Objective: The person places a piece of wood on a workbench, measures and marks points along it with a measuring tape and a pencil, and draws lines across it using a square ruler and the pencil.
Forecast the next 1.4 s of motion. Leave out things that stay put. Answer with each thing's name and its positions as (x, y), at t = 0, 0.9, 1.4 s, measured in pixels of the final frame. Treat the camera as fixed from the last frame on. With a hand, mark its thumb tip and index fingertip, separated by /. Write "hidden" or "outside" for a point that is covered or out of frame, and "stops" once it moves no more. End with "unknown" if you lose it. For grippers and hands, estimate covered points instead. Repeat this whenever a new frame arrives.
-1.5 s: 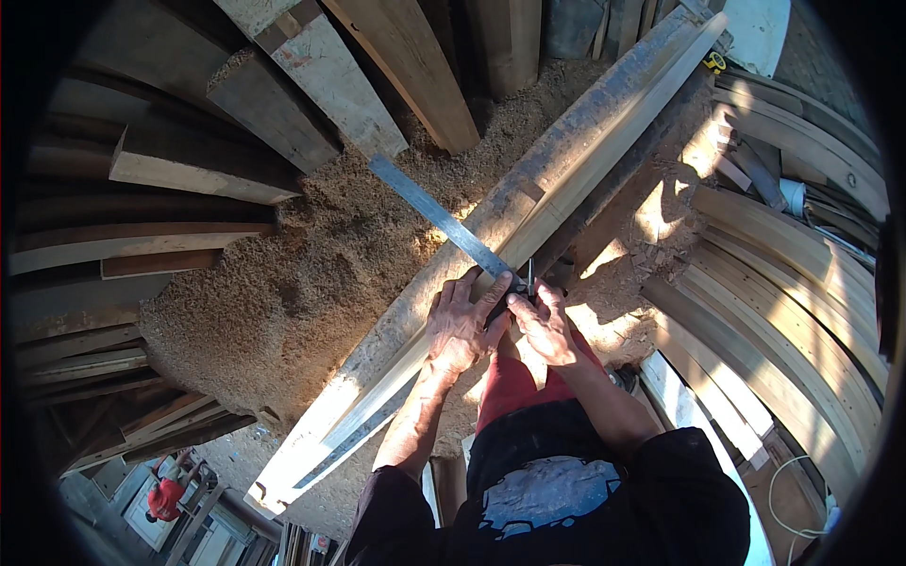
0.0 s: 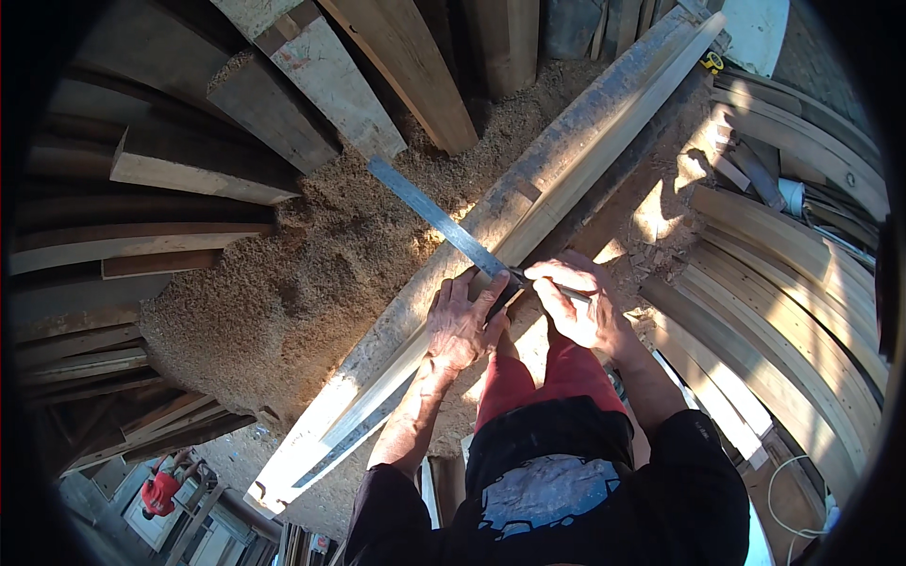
pencil: (555, 286) (532, 289) (535, 288)
right hand: (537, 291)/(530, 281) (508, 288)/(505, 287) (509, 287)/(507, 289)

